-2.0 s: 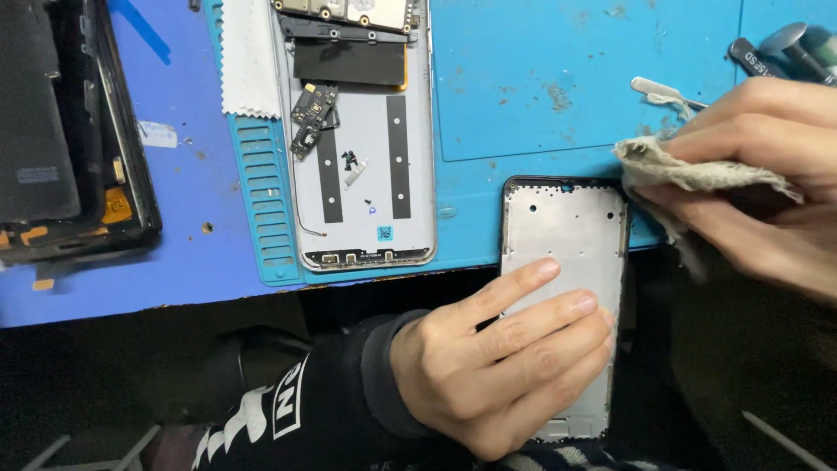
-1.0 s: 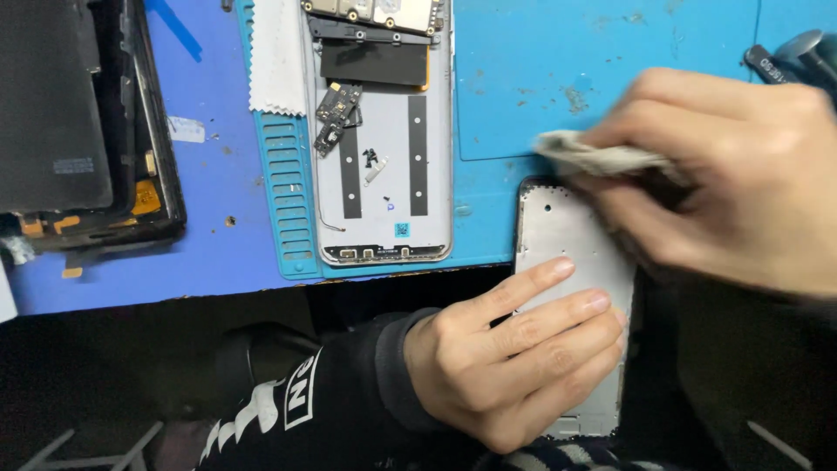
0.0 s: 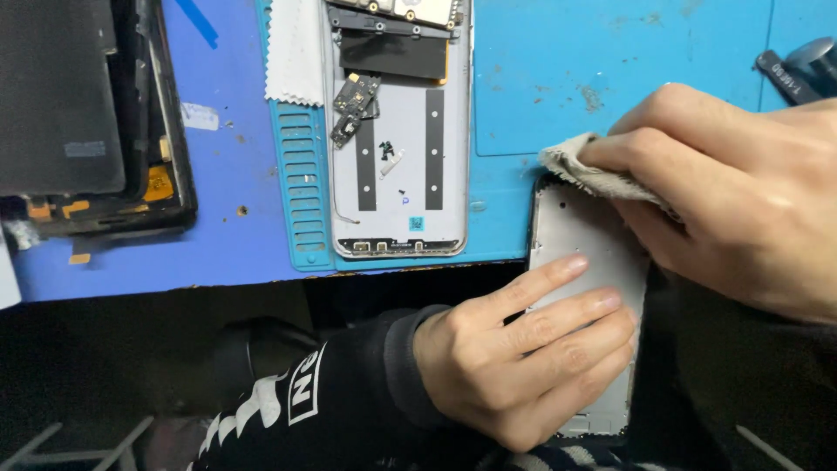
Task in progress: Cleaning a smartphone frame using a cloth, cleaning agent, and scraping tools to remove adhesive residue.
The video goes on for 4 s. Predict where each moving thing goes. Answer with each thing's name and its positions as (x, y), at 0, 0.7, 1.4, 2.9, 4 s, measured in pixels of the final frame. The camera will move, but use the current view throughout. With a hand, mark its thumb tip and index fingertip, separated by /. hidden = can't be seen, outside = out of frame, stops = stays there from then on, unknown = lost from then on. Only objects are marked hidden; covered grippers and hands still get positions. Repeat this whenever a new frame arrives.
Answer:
frayed off-white rag: (602, 178) (615, 164) (565, 205) (584, 167) (558, 180)
right hand: (599, 190)/(582, 149) (592, 177)/(580, 141) (587, 201)/(524, 179) (591, 182)/(588, 149) (582, 190)/(566, 154)

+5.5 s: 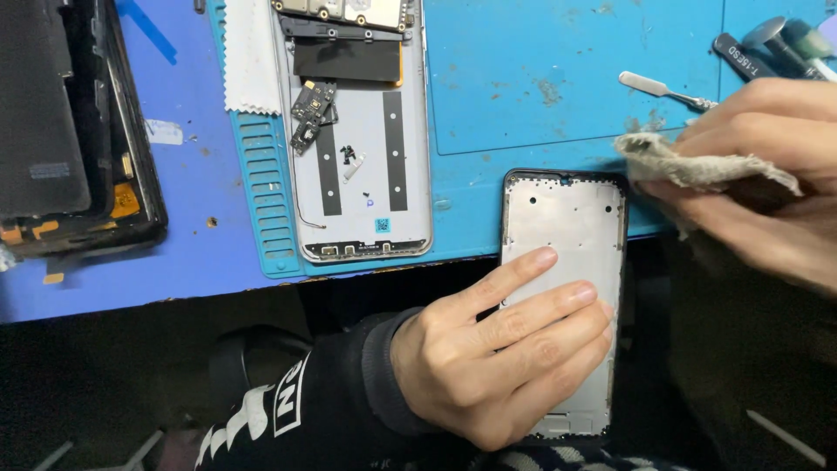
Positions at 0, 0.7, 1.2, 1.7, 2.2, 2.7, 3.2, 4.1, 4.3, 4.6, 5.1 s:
silver phone midframe with black rim: (560, 304) (559, 307) (565, 309) (564, 308) (567, 310) (564, 311) (559, 313) (558, 314) (554, 314) (552, 316) (550, 320)
frayed off-white rag: (693, 169) (621, 168) (616, 164) (596, 167) (631, 170) (785, 156) (730, 190) (646, 177) (618, 172) (648, 258) (692, 223)
left hand: (578, 342)/(598, 324) (573, 347)/(596, 328) (570, 343)/(601, 329) (568, 352)/(604, 328) (569, 353)/(608, 328) (579, 350)/(609, 332) (569, 348)/(602, 332) (568, 353)/(592, 338) (567, 353)/(590, 339) (562, 352)/(584, 338) (544, 352)/(583, 341)
right hand: (656, 191)/(651, 162) (617, 184)/(608, 149) (613, 182)/(599, 153) (604, 182)/(595, 154) (624, 189)/(617, 158) (751, 168)/(742, 161) (676, 198)/(685, 182) (643, 198)/(612, 163) (634, 174)/(605, 142) (642, 247)/(616, 218) (669, 217)/(671, 181)

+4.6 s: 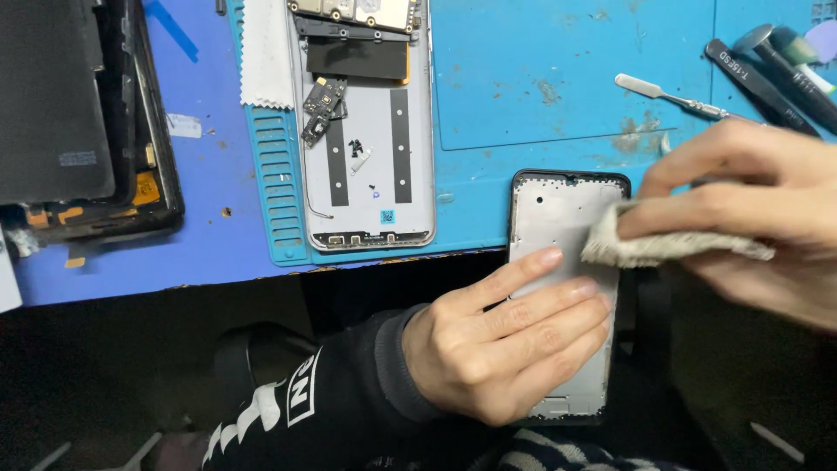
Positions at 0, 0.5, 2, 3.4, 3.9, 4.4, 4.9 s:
silver phone midframe with black rim: (562, 298) (560, 303) (723, 320) (629, 220) stops
frayed off-white rag: (657, 246) (699, 211) (732, 376) (738, 180) (799, 195) (750, 183) (694, 181)
left hand: (572, 334)/(594, 319) (554, 334)/(593, 323) (697, 372)/(781, 310) (678, 272)/(705, 226) (670, 282)/(699, 238) (661, 280)/(692, 240) (668, 298)/(699, 238)
right hand: (650, 236)/(625, 206) (676, 207)/(679, 171) (749, 362)/(774, 321) (757, 191)/(733, 145) (774, 202)/(773, 159) (744, 191)/(727, 152) (721, 194)/(694, 150)

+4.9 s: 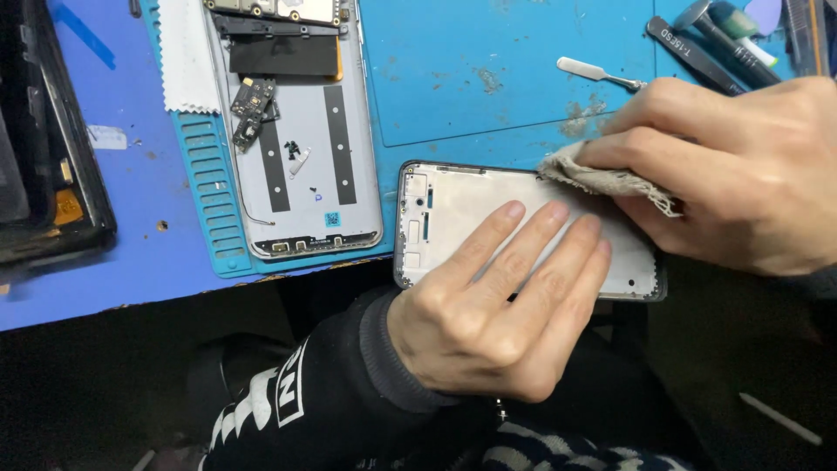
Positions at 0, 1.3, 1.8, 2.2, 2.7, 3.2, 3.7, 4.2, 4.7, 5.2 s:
frayed off-white rag: (603, 181) (695, 167) (653, 172) (586, 175) (782, 51) (673, 177) (585, 185) (638, 189) (747, 153) (689, 175)
left hand: (571, 294)/(590, 238) (582, 266)/(608, 235) (575, 281)/(588, 233) (576, 284)/(590, 235) (581, 266)/(589, 234) (573, 274)/(587, 236) (565, 299)/(580, 243) (570, 294)/(584, 248) (575, 278)/(592, 240) (575, 278)/(592, 242)
right hand: (629, 189)/(596, 154) (678, 189)/(665, 157) (636, 178)/(627, 145) (611, 178)/(599, 153) (719, 129)/(718, 100) (661, 192)/(642, 154) (610, 202)/(593, 165) (633, 198)/(602, 162) (731, 171)/(730, 146) (675, 201)/(662, 162)

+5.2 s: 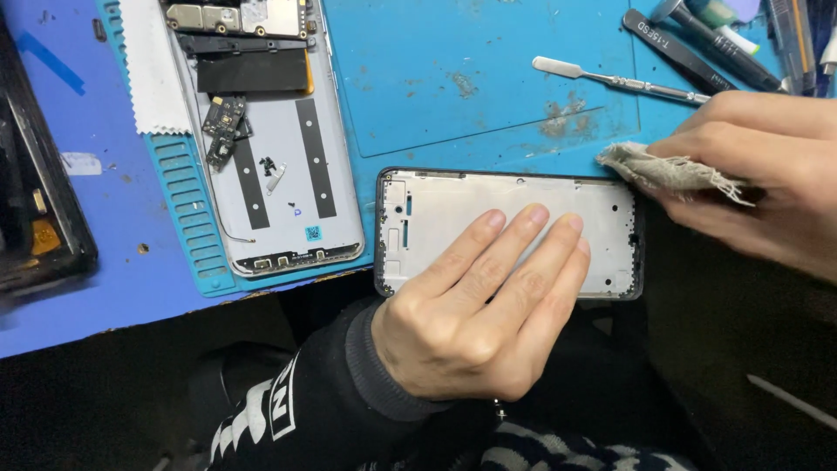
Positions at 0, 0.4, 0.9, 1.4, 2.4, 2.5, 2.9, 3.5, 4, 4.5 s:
silver phone midframe with black rim: (510, 235) (502, 236) (495, 238) (496, 241) (498, 245) (508, 250) (519, 251) (517, 254) (509, 255) (516, 258)
frayed off-white rag: (668, 171) (626, 176) (546, 171) (581, 180) (726, 106) (738, 100) (646, 181) (544, 173) (594, 190) (584, 189)
left hand: (556, 276)/(571, 240) (551, 283)/(561, 244) (542, 299)/(552, 247) (544, 310)/(548, 250) (536, 291)/(538, 250) (545, 301)/(562, 250) (565, 308)/(570, 257) (558, 322)/(561, 258) (557, 317)/(553, 260) (558, 324)/(556, 260)
right hand: (657, 197)/(641, 159) (630, 198)/(597, 159) (570, 185)/(538, 150) (551, 188)/(541, 156) unknown

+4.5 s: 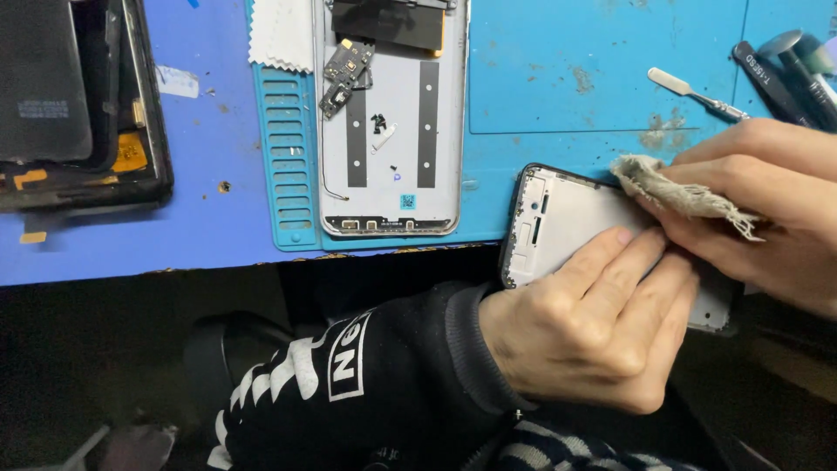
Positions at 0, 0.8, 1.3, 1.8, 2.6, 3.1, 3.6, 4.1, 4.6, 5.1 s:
frayed off-white rag: (680, 195) (638, 184) (612, 170) (661, 185) (638, 179) (590, 171) (603, 171) (627, 176) (568, 174) (616, 173)
left hand: (659, 318)/(673, 254) (642, 337)/(652, 263) (653, 328)/(664, 260) (659, 336)/(680, 264) (653, 330)/(673, 258) (648, 326)/(671, 257) (648, 329)/(666, 263) (646, 325)/(659, 260) (643, 324)/(652, 260) (650, 321)/(669, 253)
right hand: (650, 211)/(653, 178) (619, 206)/(620, 175) (612, 196)/(617, 166) (629, 194)/(634, 169) (626, 193)/(627, 168) (598, 182)/(608, 157) (587, 180)/(596, 151) (602, 184)/(611, 156) (577, 185)/(581, 150) (590, 194)/(599, 165)

